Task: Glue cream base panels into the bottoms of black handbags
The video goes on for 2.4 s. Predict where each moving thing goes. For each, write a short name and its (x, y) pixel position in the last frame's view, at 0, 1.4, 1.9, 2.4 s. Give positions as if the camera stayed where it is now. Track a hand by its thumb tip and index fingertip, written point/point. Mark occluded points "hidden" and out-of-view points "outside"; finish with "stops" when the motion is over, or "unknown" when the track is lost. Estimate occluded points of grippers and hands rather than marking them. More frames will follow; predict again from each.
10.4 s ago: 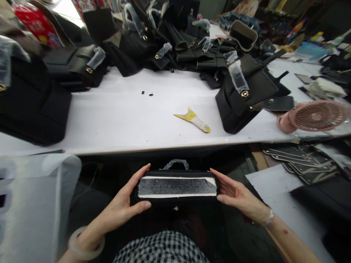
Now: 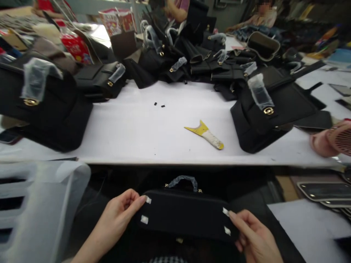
black handbag with wrapped handle: (184, 212) (185, 228) (190, 231) (184, 220)
black base panel with four metal feet: (185, 216) (189, 223) (193, 226) (185, 215)
left hand: (146, 196)/(135, 208) (140, 209)/(151, 202) (178, 247)/(177, 203) (175, 238)/(175, 200)

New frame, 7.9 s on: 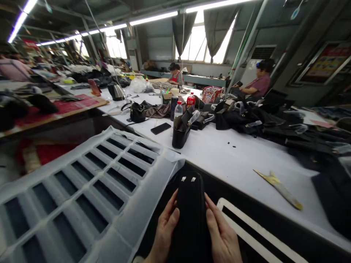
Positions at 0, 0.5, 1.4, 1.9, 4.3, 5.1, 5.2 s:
black handbag with wrapped handle: (190, 219) (196, 230) (198, 240) (199, 245) (204, 226) (193, 244) (193, 244)
black base panel with four metal feet: (190, 218) (196, 229) (200, 239) (203, 242) (205, 226) (195, 242) (196, 242)
left hand: (177, 207)/(179, 191) (191, 215)/(192, 203) (195, 198)/(202, 194) (196, 206)/(201, 195) (205, 198)/(208, 198) (189, 187)/(202, 192) (186, 189)/(198, 188)
right hand: (207, 210)/(203, 194) (207, 216)/(201, 211) (214, 217)/(210, 214) (217, 216)/(219, 211) (213, 206)/(214, 215) (207, 223)/(213, 215) (209, 221)/(215, 213)

